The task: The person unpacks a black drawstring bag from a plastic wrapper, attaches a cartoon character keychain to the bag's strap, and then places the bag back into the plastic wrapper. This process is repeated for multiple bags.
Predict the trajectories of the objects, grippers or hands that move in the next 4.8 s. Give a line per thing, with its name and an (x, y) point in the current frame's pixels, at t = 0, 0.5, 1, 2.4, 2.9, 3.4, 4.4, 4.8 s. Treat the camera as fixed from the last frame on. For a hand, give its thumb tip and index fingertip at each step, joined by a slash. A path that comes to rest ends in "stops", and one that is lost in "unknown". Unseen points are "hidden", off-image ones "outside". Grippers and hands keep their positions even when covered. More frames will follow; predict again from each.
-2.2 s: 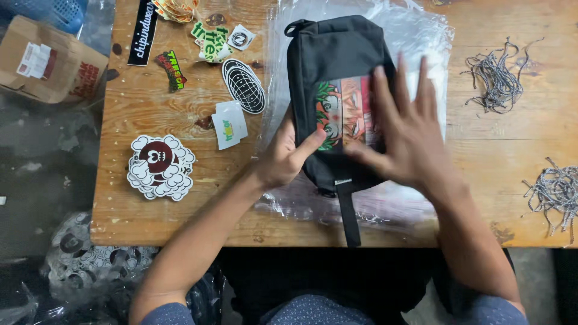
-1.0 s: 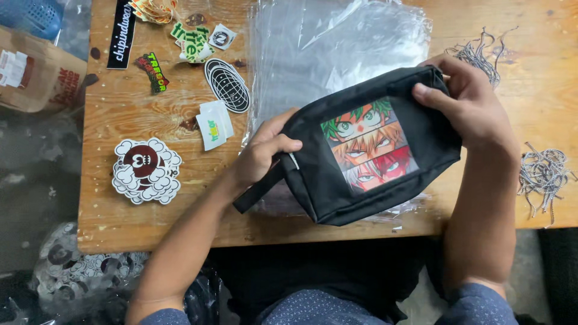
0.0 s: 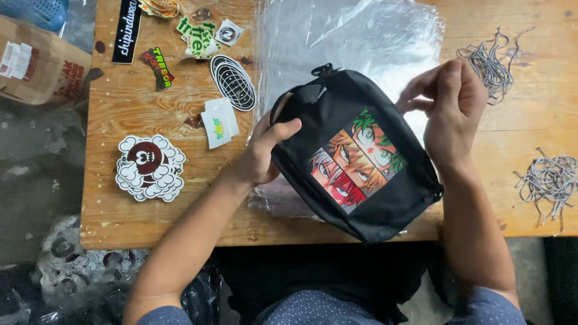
black pouch with anime print: (357, 158) (353, 132) (352, 184) (369, 118) stops
skull and crossbones cartoon tag: (149, 165) (149, 165) (149, 165) (149, 165) (149, 165) (149, 165) (145, 163) (203, 111)
black and white tag string: hidden hidden hidden hidden outside outside (373, 163) (269, 149)
left hand: (300, 122)/(312, 101) (326, 146)/(318, 130) (320, 135)/(340, 131) (515, 163)/(514, 150) outside (559, 216)/(539, 214) (100, 220)/(101, 218) (209, 125)/(197, 112)
right hand: (453, 61)/(424, 86) (397, 83)/(404, 83) (390, 120)/(383, 102) (557, 159)/(560, 157) outside outside (155, 161)/(158, 135) (225, 91)/(243, 109)

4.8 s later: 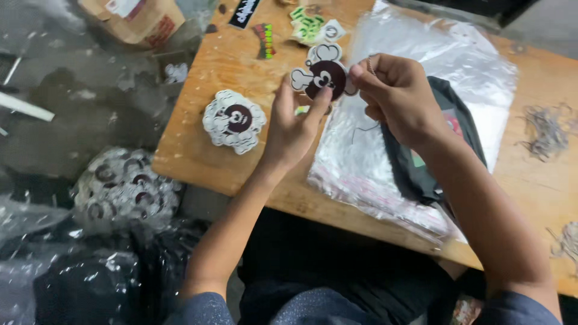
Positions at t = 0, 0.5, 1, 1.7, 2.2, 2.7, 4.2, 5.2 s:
black pouch with anime print: (435, 140) (435, 140) (435, 140) (435, 140) (435, 140) (435, 140) (454, 95) (457, 92)
skull and crossbones cartoon tag: (325, 79) (460, 97) (467, 118) (485, 119) (489, 128) (484, 148) (502, 119) (532, 123)
black and white tag string: (366, 126) (493, 92) hidden hidden (471, 149) hidden hidden (445, 144)
left hand: (326, 91)/(312, 80) (445, 106)/(442, 113) (442, 123)/(460, 109) (434, 130)/(453, 119) (435, 138)/(454, 130) (425, 143)/(435, 114) (426, 154)/(422, 161) (437, 137)/(443, 137)
right hand: (351, 68)/(356, 87) (499, 96)/(497, 92) (450, 132)/(451, 129) (454, 134)/(459, 115) (497, 117)/(494, 113) (511, 121)/(511, 125) (447, 162)/(442, 162) (460, 137)/(455, 132)

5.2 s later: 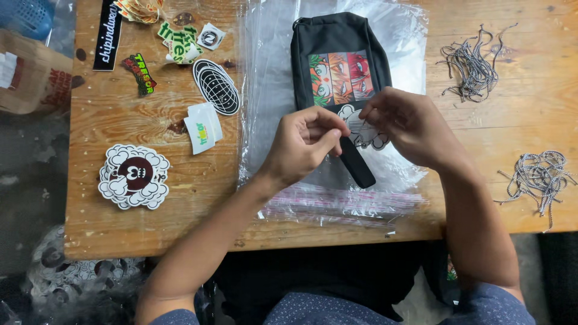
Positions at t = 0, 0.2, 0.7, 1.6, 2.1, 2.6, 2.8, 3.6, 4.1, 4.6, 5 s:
black and white tag string: (352, 131) (354, 126) (348, 124) (344, 129) (344, 127) (342, 132) (345, 135) (344, 129) stops
left hand: (339, 129)/(345, 126) (341, 129)/(346, 118) (341, 124)/(346, 118) (339, 129)/(333, 113) (338, 127)/(346, 116) (333, 130)/(336, 136) (338, 133)/(343, 139) (338, 124)/(344, 127) (338, 128)/(343, 131) (339, 131)/(340, 135) (339, 128)/(346, 133)
right hand: (368, 117)/(361, 113) (366, 111)/(361, 106) (350, 120)/(353, 111) (350, 134)/(343, 130) (348, 125)/(349, 127) (348, 136)/(352, 134) (349, 142)/(354, 141) (354, 118)/(349, 125) (345, 125)/(346, 126) (347, 129)/(349, 133) (352, 121)/(347, 121)

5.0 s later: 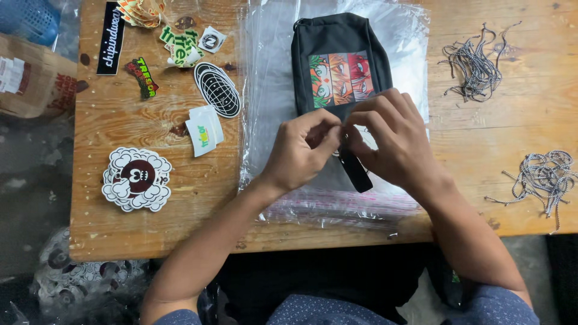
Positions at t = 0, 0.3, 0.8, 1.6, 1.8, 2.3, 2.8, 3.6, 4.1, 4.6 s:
black pouch with anime print: (341, 74) (341, 74) (341, 74) (341, 74) (341, 74) (341, 74) (337, 81) (381, 97) (427, 223) (438, 209)
skull and crossbones cartoon tag: (364, 141) (364, 141) (364, 141) (364, 141) (364, 141) (374, 137) (338, 91) (368, 133) (424, 241) (440, 229)
black and white tag string: (340, 132) (340, 133) (343, 130) (344, 132) (346, 137) (348, 133) (335, 130) (382, 187) (445, 292) (469, 274)
left hand: (339, 128)/(346, 134) (337, 126)/(345, 130) (339, 125)/(343, 132) (335, 133)/(338, 138) (340, 137)/(337, 143) (338, 131)/(333, 141) (310, 105)/(297, 91) (367, 137)/(346, 127) (309, 189)/(306, 181) (306, 177)/(304, 176)
right hand: (352, 122)/(347, 121) (345, 128)/(344, 125) (353, 123)/(352, 120) (360, 125)/(354, 116) (373, 124)/(382, 109) (392, 120)/(380, 128) (391, 105)/(382, 64) (471, 155)/(469, 111) (450, 256)/(458, 231) (466, 238)/(476, 218)

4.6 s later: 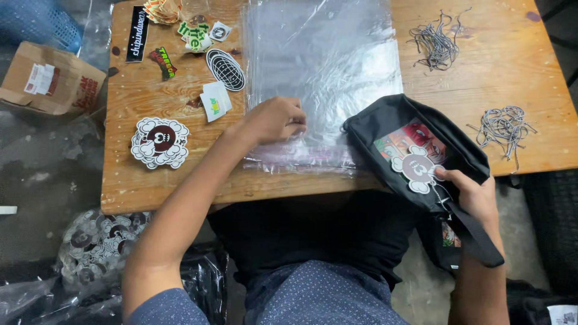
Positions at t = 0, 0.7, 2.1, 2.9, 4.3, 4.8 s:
black pouch with anime print: (415, 155) (402, 172) (345, 71) stops
skull and crossbones cartoon tag: (417, 169) (408, 188) (336, 81) stops
black and white tag string: (443, 199) (435, 221) (339, 100) stops
clear plastic wrapper bag: (323, 86) (327, 81) (325, 89) (327, 79) (300, 80) (300, 80)
left hand: (303, 132)/(301, 132) (332, 109)/(325, 113) (296, 154)/(308, 137) (317, 94)/(312, 75) (188, 113)/(195, 100) (200, 114)/(206, 105)
right hand: (439, 172)/(446, 157) (428, 191)/(429, 174) (360, 104)/(365, 98) (365, 77)/(374, 61) (225, 119)/(219, 110) (227, 104)/(223, 103)

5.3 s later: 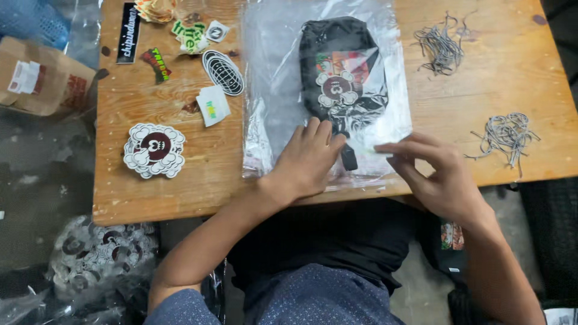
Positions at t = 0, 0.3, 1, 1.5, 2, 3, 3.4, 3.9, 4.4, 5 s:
clear plastic wrapper bag: (327, 92) (333, 95) (329, 90) (329, 94) (331, 99) (328, 68) (323, 64) stops
white sticker with green logo: (368, 148) (362, 170) (330, 60) (333, 65) stops
left hand: (327, 166)/(335, 144) (338, 124)/(340, 126) (348, 130)/(352, 120) (284, 164)/(296, 141) (253, 193)/(283, 151) (275, 125)/(289, 127) (254, 102)/(263, 113) (259, 106)/(253, 103) (254, 99)/(235, 90) (325, 138)/(321, 94)
right hand: (388, 158)/(374, 151) (382, 181)/(371, 158) (323, 87)/(343, 58) (348, 170)/(356, 143) (407, 174)/(420, 149) (384, 103)/(385, 117) (403, 80)/(387, 101) (379, 82)/(386, 103) (376, 87)/(389, 83) (354, 102)/(361, 80)

